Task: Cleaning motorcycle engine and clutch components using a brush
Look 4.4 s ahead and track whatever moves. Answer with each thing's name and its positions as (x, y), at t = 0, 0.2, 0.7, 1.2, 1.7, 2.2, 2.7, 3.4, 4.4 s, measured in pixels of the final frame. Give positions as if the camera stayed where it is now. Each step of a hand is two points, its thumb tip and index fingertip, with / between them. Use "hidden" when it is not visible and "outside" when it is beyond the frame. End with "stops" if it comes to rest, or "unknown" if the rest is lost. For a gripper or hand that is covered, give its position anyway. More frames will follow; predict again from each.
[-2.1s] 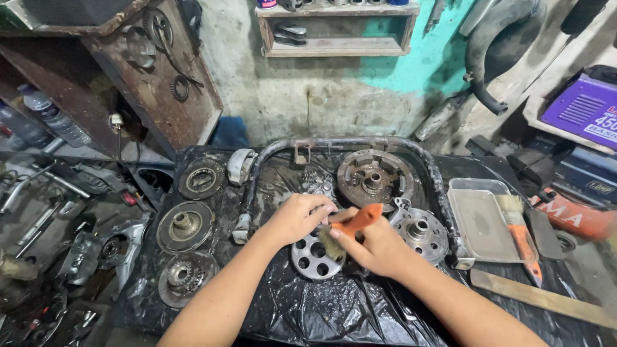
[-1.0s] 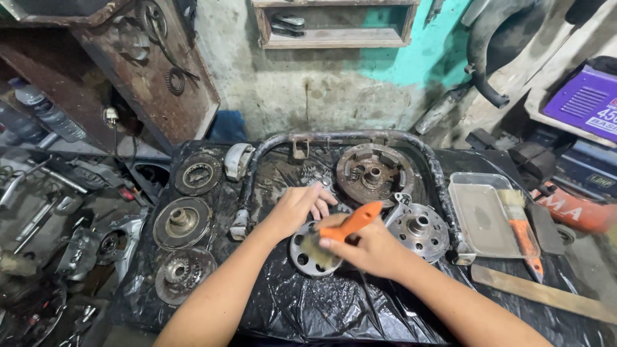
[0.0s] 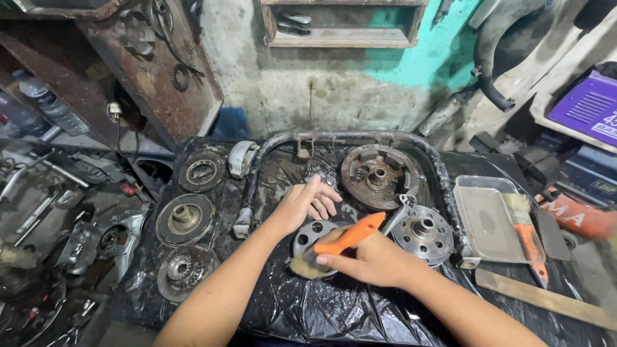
orange-handled paintbrush: (337, 246) (361, 214) (342, 251) (342, 249) (363, 210) (345, 224) (321, 262) (319, 267) (354, 220)
left hand: (317, 175)/(339, 198) (323, 180)/(340, 200) (328, 183)/(341, 204) (329, 187)/(341, 204) (329, 187)/(339, 202) (324, 183)/(340, 205) (310, 170)/(338, 194) (308, 168)/(338, 195) (326, 182)/(339, 191)
right hand: (318, 261)/(312, 252) (345, 222)/(341, 205) (327, 265)/(335, 273) (328, 257)/(321, 254) (349, 215)/(346, 199) (328, 239)/(337, 237) (299, 278)/(295, 266) (305, 279)/(294, 258) (334, 229)/(330, 219)

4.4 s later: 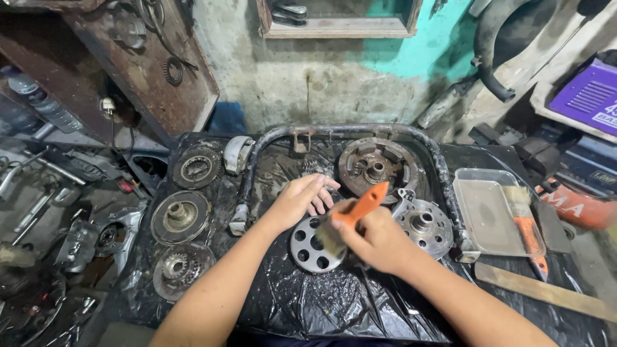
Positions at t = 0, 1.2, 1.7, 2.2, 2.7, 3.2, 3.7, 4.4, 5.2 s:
orange-handled paintbrush: (352, 216) (346, 237) (332, 261) (352, 226) (348, 218) (346, 223) (330, 248) (338, 239) (335, 260)
right hand: (331, 225)/(328, 215) (329, 245)/(323, 250) (322, 268)/(309, 255) (338, 226)/(329, 209) (335, 227)/(328, 213) (327, 231)/(317, 222) (318, 258)/(305, 244) (325, 245)/(324, 241) (325, 266)/(320, 255)

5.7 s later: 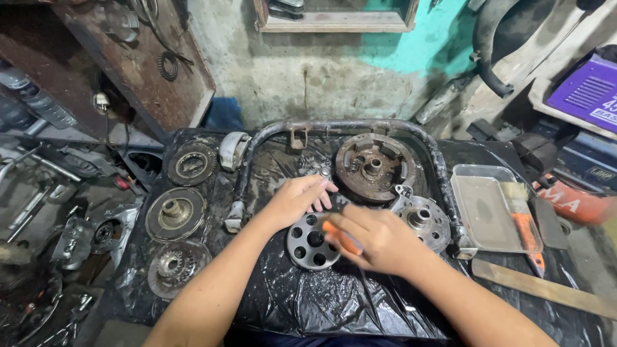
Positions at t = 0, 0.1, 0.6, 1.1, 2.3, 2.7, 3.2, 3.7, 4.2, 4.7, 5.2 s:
orange-handled paintbrush: (337, 234) (330, 248) (338, 218) (329, 236) (329, 252) (349, 212) (335, 246) (344, 259) (353, 228) (343, 237) (326, 253)
left hand: (326, 181)/(336, 192) (326, 182)/(336, 192) (315, 167)/(334, 184) (310, 165)/(335, 187) (318, 170)/(336, 188) (320, 172)/(335, 188) stops
right hand: (328, 234)/(327, 220) (321, 251)/(316, 235) (324, 225)/(321, 217) (310, 249)/(304, 240) (317, 257)/(308, 243) (336, 220)/(337, 213) (319, 257)/(312, 255) (333, 248)/(328, 243) (340, 230)/(335, 216) (322, 247)/(313, 238) (318, 256)/(307, 243)

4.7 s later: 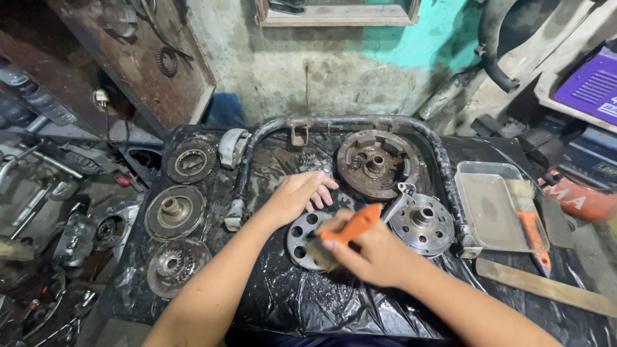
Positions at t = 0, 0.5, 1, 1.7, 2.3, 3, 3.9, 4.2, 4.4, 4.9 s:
orange-handled paintbrush: (343, 236) (326, 253) (341, 223) (346, 222) (344, 223) (340, 228) (347, 217) (320, 277) (324, 251) (332, 235)
left hand: (322, 172)/(335, 187) (322, 173)/(336, 190) (324, 176)/(336, 190) (324, 177)/(334, 188) (324, 177)/(336, 190) (325, 177)/(337, 190) (326, 176)/(336, 188) (325, 176)/(337, 190) (325, 175)/(337, 190) (300, 153)/(329, 173)
right hand: (321, 247)/(312, 237) (317, 256)/(306, 243) (326, 225)/(324, 209) (331, 225)/(326, 210) (326, 229)/(317, 223) (323, 234)/(316, 233) (331, 225)/(325, 206) (307, 282)/(295, 265) (309, 267)/(297, 248) (314, 239)/(308, 225)

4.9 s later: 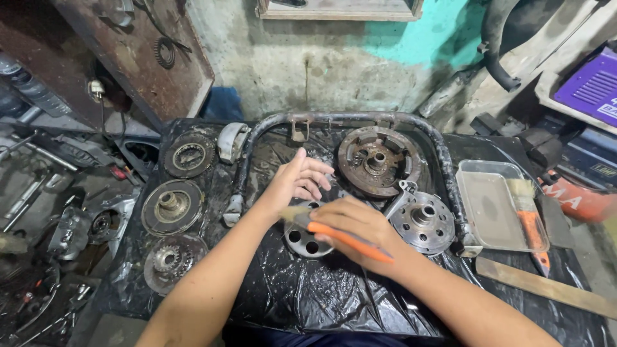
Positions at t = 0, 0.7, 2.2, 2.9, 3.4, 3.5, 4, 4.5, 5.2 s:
orange-handled paintbrush: (334, 232) (339, 231) (346, 224) (341, 227) (325, 253) (336, 232) (329, 259) (354, 209) (338, 228)
left hand: (301, 149)/(330, 169) (307, 150)/(330, 168) (318, 159)/(332, 175) (322, 165)/(333, 177) stops
right hand: (315, 236)/(310, 222) (320, 241)/(317, 233) (328, 231)/(326, 227) (324, 232)/(319, 225) (313, 261)/(304, 252) (321, 238)/(310, 232) (311, 261)/(304, 250) (334, 212)/(332, 204) (322, 230)/(317, 219)

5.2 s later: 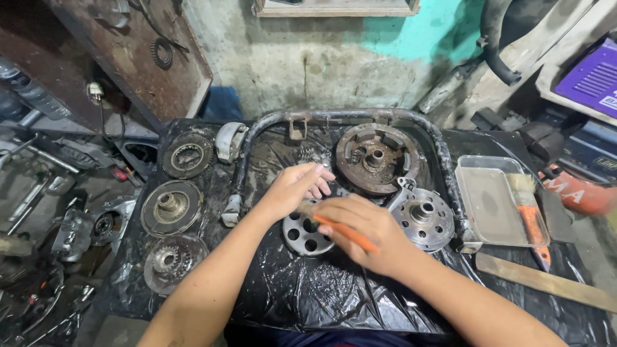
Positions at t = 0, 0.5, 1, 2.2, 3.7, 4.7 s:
orange-handled paintbrush: (335, 227) (331, 248) (336, 238) (345, 209) (513, 137) (531, 124)
silver gear with round holes: (309, 227) (309, 227) (309, 227) (309, 227) (314, 235) (329, 197)
left hand: (321, 167)/(332, 178) (320, 166)/(333, 180) (322, 167)/(332, 179) (316, 159)/(334, 176) (310, 276)/(331, 212) (323, 192)/(352, 168)
right hand: (320, 229)/(314, 218) (320, 256)/(306, 248) (322, 240)/(316, 230) (325, 215)/(324, 201) (487, 132)/(484, 130) (522, 116)/(509, 118)

